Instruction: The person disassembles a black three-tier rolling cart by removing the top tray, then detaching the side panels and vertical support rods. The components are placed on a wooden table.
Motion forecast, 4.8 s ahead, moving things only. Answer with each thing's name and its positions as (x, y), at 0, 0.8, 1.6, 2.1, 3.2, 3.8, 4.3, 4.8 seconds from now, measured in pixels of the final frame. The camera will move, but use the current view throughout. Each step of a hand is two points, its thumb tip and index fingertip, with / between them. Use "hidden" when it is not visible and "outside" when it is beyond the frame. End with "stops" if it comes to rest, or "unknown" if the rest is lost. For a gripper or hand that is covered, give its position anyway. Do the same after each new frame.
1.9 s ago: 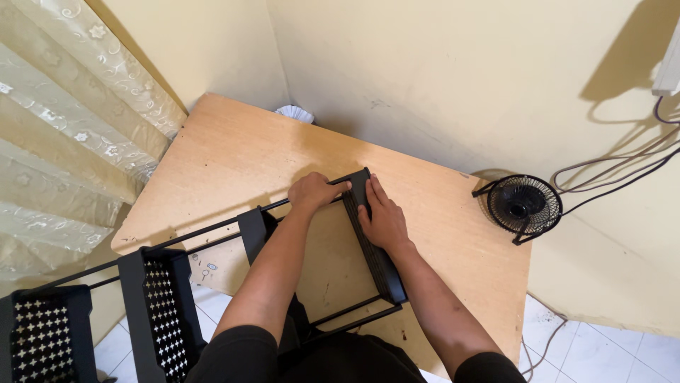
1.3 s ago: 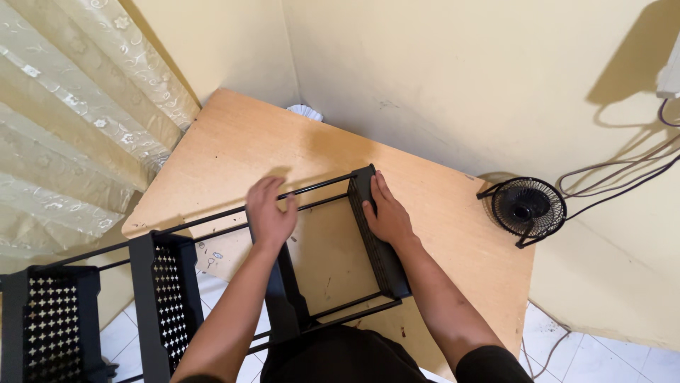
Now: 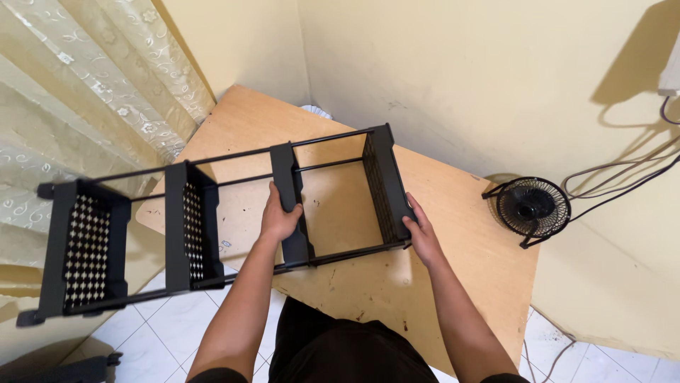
black tiered rolling cart: (223, 216) (225, 214) (217, 214) (205, 229) (197, 198) (198, 194) (203, 192) (204, 192)
black perforated tray: (387, 186) (397, 187) (398, 187) (395, 188) (396, 178) stops
left hand: (301, 206)/(267, 181) (298, 287)/(290, 291) (288, 264)/(282, 243) (269, 245)/(266, 221) (277, 174)/(240, 157) (300, 178)/(276, 152) (384, 220)/(378, 202) (395, 213)/(383, 204)
right hand: (405, 218)/(408, 194) (407, 246)/(415, 228) (411, 228)/(416, 212) (412, 205)/(414, 189) (403, 170)/(417, 136) (404, 171)/(416, 137) (407, 174)/(405, 146) (408, 172)/(405, 145)

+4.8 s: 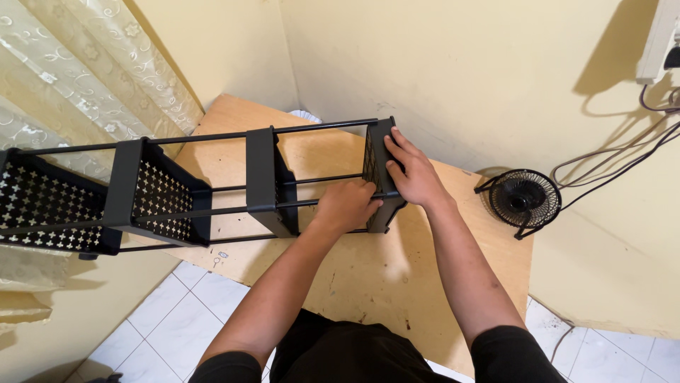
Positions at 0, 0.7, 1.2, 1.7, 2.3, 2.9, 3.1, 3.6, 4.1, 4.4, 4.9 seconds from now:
black tiered rolling cart: (191, 191) (189, 192) (189, 191) (187, 191) (189, 192) (188, 189) (192, 188) (193, 193) (187, 196) (188, 207) (188, 202)
black perforated tray: (384, 173) (384, 174) (384, 174) (385, 173) (387, 175) (385, 173) (387, 173) (394, 175) (398, 183) (399, 193) (390, 187)
left hand: (380, 205)/(369, 197) (384, 206)/(365, 198) (386, 204)/(365, 198) (382, 208)/(366, 201) (373, 203)/(370, 189) (266, 232)/(261, 233) (247, 238)/(242, 234) (251, 231)/(259, 214) (254, 246)/(263, 221) (261, 245)/(263, 217) (274, 213)/(264, 188)
right hand: (391, 164)/(387, 138) (394, 165)/(391, 138) (394, 165)/(391, 138) (394, 164)/(391, 137) (402, 160)/(398, 136) (416, 188)/(415, 165) (406, 212)/(411, 191) (395, 219)/(395, 209) (406, 220)/(401, 213) (409, 220)/(401, 225) (405, 195)/(398, 197)

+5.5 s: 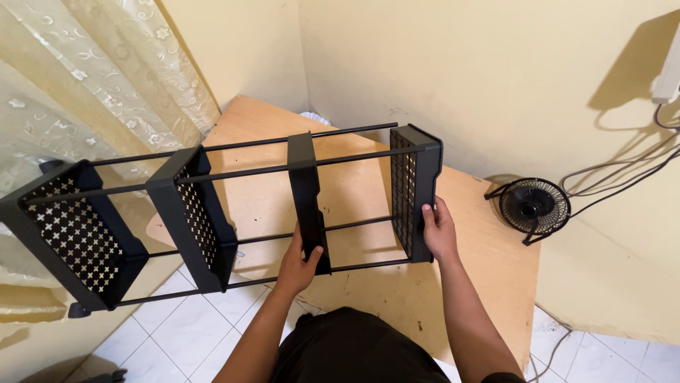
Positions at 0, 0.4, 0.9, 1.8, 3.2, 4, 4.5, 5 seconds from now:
black tiered rolling cart: (218, 216) (227, 219) (233, 221) (240, 221) (239, 215) (227, 219) (224, 220) (224, 210)
black perforated tray: (416, 191) (417, 203) (415, 202) (421, 213) (420, 209) (426, 211) (434, 217) (434, 193)
left hand: (319, 247)/(299, 217) (318, 242)/(304, 215) (319, 239)/(306, 215) (312, 235)/(300, 219) (322, 271)/(311, 248) (316, 244)/(302, 222) (321, 222)/(303, 198) (327, 202)/(305, 174)
right hand: (426, 205)/(426, 195) (429, 204)/(428, 194) (428, 199)/(427, 189) (428, 213)/(428, 201) (435, 252)/(438, 239) (453, 222)/(446, 213) (460, 198)/(453, 194) (452, 172)/(463, 157)

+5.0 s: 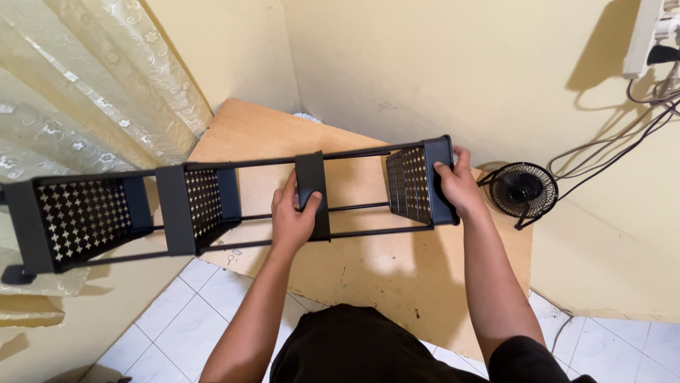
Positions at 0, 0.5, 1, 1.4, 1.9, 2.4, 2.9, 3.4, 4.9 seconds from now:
black tiered rolling cart: (218, 206) (216, 193) (210, 212) (211, 208) (214, 207) (217, 203) (213, 211) stops
black perforated tray: (423, 183) (416, 169) (405, 183) (405, 177) (407, 177) (408, 175) stops
left hand: (318, 195)/(295, 169) (290, 216)/(283, 221) (276, 221)/(267, 231) (282, 193)/(277, 194) (348, 158)/(340, 138) (388, 147)/(366, 134) (401, 141)/(374, 145) stops
right hand: (438, 161)/(449, 147) (426, 152)/(445, 122) (406, 157)/(422, 127) (404, 151)/(417, 122) (409, 150)/(421, 118) (416, 153)/(425, 125) (416, 156)/(426, 130) (415, 154)/(426, 129) (413, 162)/(426, 128)

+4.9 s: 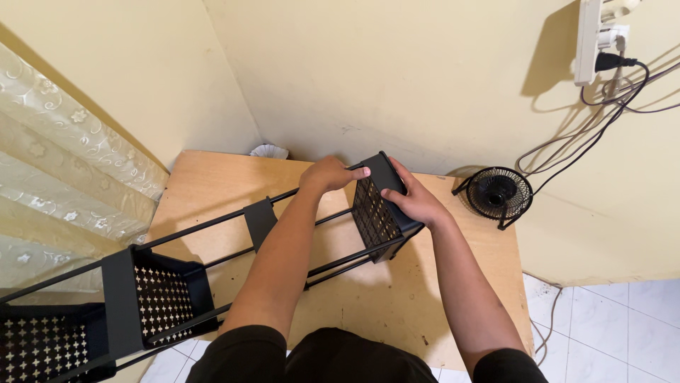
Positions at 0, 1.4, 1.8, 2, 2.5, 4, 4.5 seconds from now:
black perforated tray: (385, 205) (388, 206) (398, 203) (404, 203) (430, 198) (418, 220) (414, 222)
left hand: (370, 174)/(341, 176) (377, 173)/(339, 186) (362, 163)/(341, 173) (356, 163)/(342, 156) (293, 201)/(267, 177) (274, 236)/(236, 212) (281, 246)/(239, 211)
right hand: (384, 194)/(389, 156) (392, 190)/(394, 179) (412, 185)/(413, 176) (421, 184)/(422, 175) (436, 195)/(440, 182) (409, 250)/(413, 232) (348, 254)/(349, 236)

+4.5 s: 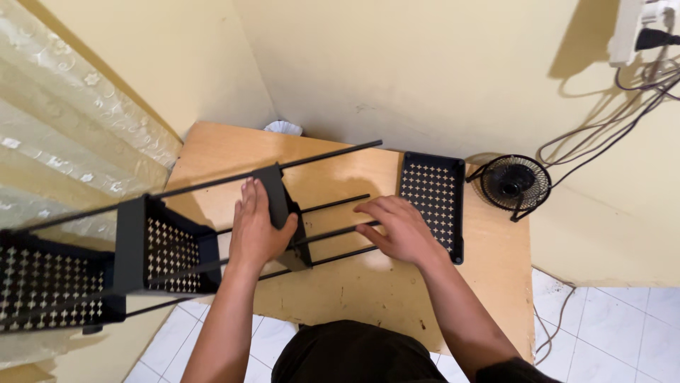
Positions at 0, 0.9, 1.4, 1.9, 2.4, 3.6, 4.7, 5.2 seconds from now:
black tiered rolling cart: (191, 240) (174, 225) (173, 226) (174, 224) (173, 226) stops
left hand: (292, 218)/(254, 179) (281, 185)/(268, 157) (281, 186)/(268, 157) (285, 184)/(271, 155) stops
right hand: (359, 229)/(361, 212) (337, 216)/(335, 210) (338, 216)/(344, 214) (329, 211)/(341, 216) (334, 213)/(335, 207) (345, 212)/(339, 205) (352, 207)/(333, 202) (341, 211)/(341, 205)

